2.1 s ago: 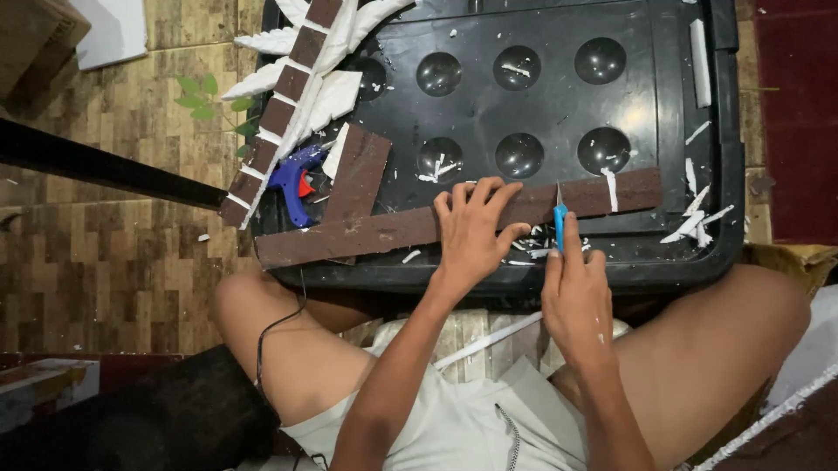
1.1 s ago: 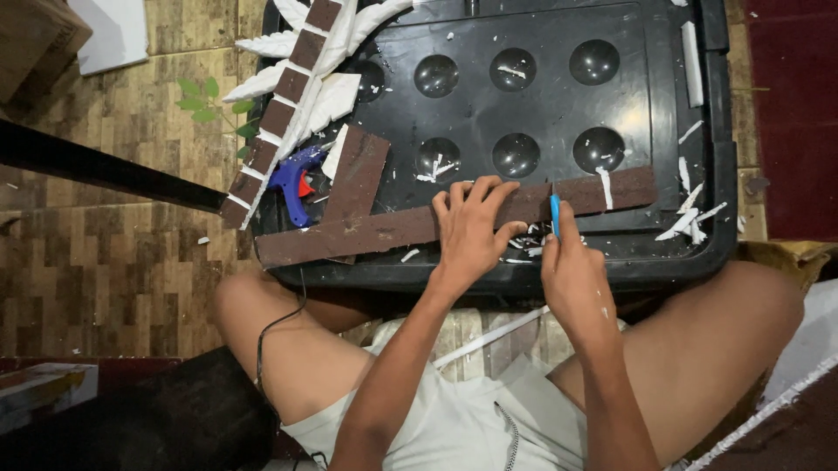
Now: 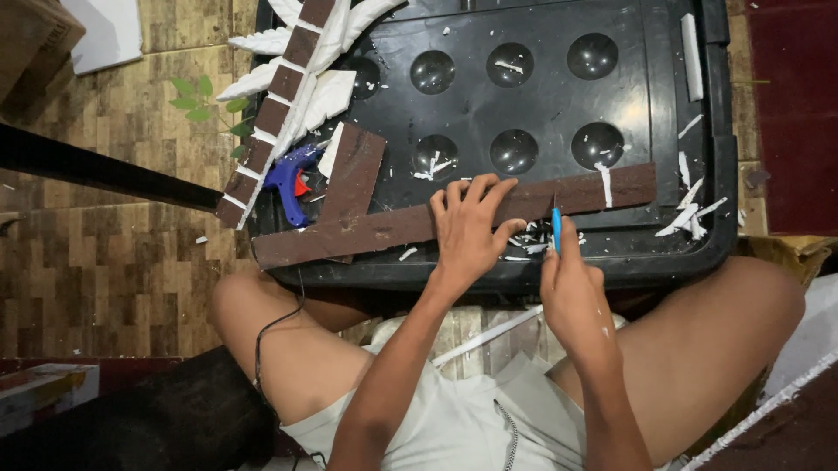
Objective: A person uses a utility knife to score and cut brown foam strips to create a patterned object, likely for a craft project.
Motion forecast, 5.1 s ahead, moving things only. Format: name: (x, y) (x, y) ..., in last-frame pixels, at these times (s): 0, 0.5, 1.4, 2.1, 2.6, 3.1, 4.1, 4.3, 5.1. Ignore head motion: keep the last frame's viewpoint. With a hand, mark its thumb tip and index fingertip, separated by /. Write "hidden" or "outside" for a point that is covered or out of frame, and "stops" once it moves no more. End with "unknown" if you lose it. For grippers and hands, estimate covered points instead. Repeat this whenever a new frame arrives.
blue utility knife: (557, 229) (558, 241) (583, 255) (579, 215) (579, 223) (580, 245) (592, 244) (586, 225) (574, 232)
right hand: (554, 252)/(557, 219) (557, 269)/(562, 235) (584, 288)/(585, 252) (594, 240)/(588, 215) (588, 244)/(584, 217) (590, 269)/(588, 241) (609, 265)/(597, 235) (600, 244)/(592, 222) (585, 254)/(582, 224)

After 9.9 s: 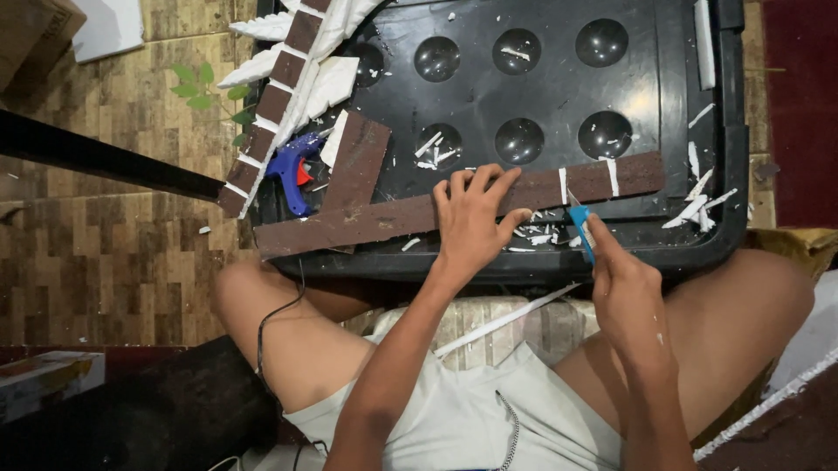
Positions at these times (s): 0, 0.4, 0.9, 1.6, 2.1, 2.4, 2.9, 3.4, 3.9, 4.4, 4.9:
blue utility knife: (581, 228) (580, 229) (583, 235) (584, 244) (581, 250) (580, 255) (579, 260) (646, 232) (643, 143) (636, 138) (633, 141)
left hand: (527, 213)/(518, 175) (527, 213)/(518, 175) (530, 211)/(519, 175) (527, 214)/(518, 175) (529, 213)/(520, 177) (531, 215)/(522, 179) (530, 217)/(521, 179) (532, 215)/(520, 169) (562, 210)/(555, 175) (564, 209)/(557, 197) (558, 200)/(556, 199)
right hand: (603, 255)/(590, 217) (600, 258)/(590, 220) (603, 267)/(592, 225) (604, 268)/(596, 236) (598, 271)/(591, 236) (595, 272)/(594, 238) (593, 275)/(595, 239) (659, 253)/(658, 220) (642, 165)/(648, 133) (639, 156)/(632, 139) (636, 157)/(626, 142)

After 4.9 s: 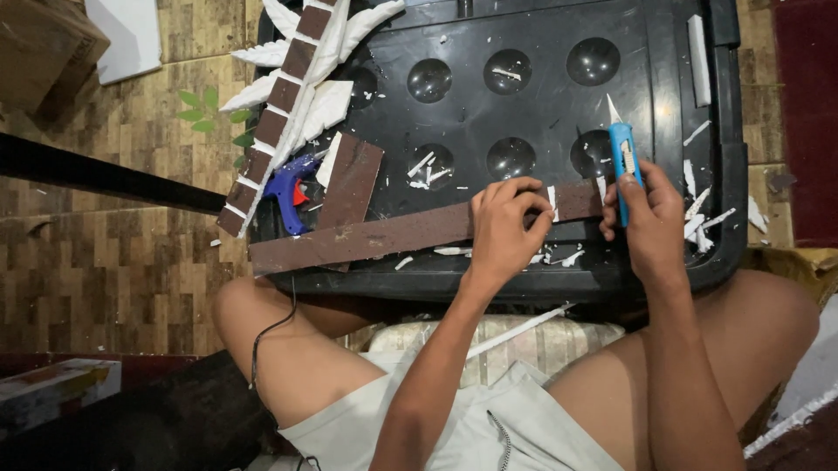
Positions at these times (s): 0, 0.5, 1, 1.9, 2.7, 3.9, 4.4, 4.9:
left hand: (551, 215)/(549, 214) (550, 210)/(548, 211) (540, 194)/(540, 193) (553, 194)/(553, 183) (554, 192)/(553, 186) (563, 182)/(553, 188) (558, 193)/(557, 178) (553, 185)/(557, 173)

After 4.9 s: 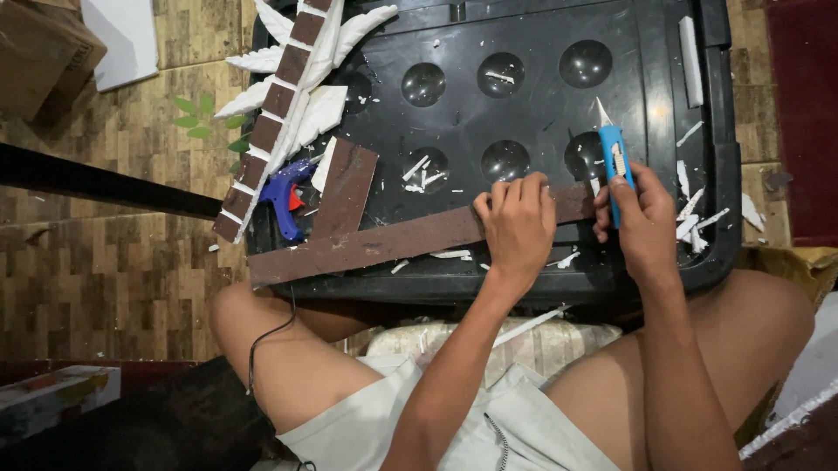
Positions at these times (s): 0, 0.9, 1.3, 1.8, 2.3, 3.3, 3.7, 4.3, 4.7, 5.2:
blue utility knife: (614, 161) (613, 161) (614, 163) (605, 160) (618, 161) (568, 232) (565, 228) (569, 228) stops
long brown foam strip: (446, 228) (446, 231) (444, 233) (441, 231) (446, 230) (491, 211) (492, 211) stops
left hand: (541, 192)/(544, 181) (540, 184)/(537, 188) (504, 200)/(502, 193) (579, 314)/(581, 309) (558, 271)/(559, 262) (526, 231)/(523, 196) (527, 233)/(527, 200) stops
right hand: (619, 178)/(610, 164) (618, 179)/(608, 165) (619, 178)/(611, 164) (613, 178)/(605, 164) (622, 181)/(621, 157) (567, 225)/(570, 219) (565, 226)/(571, 205) (570, 228)/(572, 212) (571, 224)/(571, 210) (574, 230)/(573, 211)

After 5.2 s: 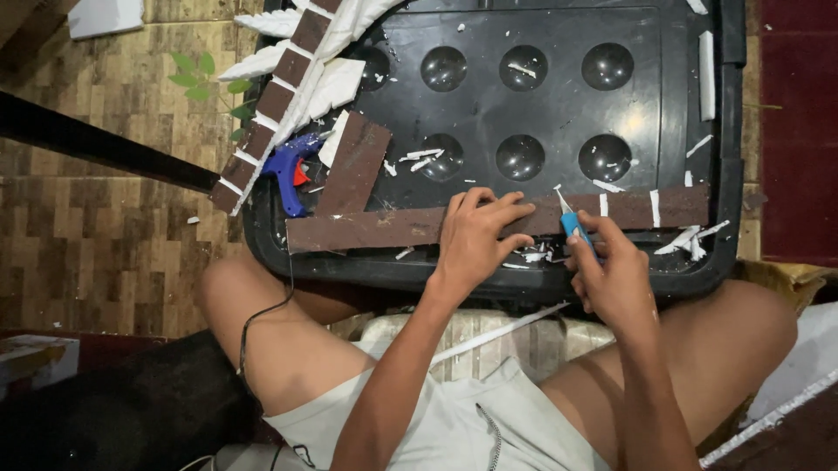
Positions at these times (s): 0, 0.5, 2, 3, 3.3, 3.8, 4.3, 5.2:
blue utility knife: (575, 233) (575, 240) (576, 266) (551, 245) (550, 244) (548, 246) (546, 244) (543, 238)
right hand: (577, 240)/(576, 220) (578, 245)/(576, 229) (580, 279)/(577, 258) (539, 260)/(553, 233) (537, 259)/(553, 234) (537, 259)/(552, 236) (536, 257)/(550, 234) (540, 252)/(545, 232)

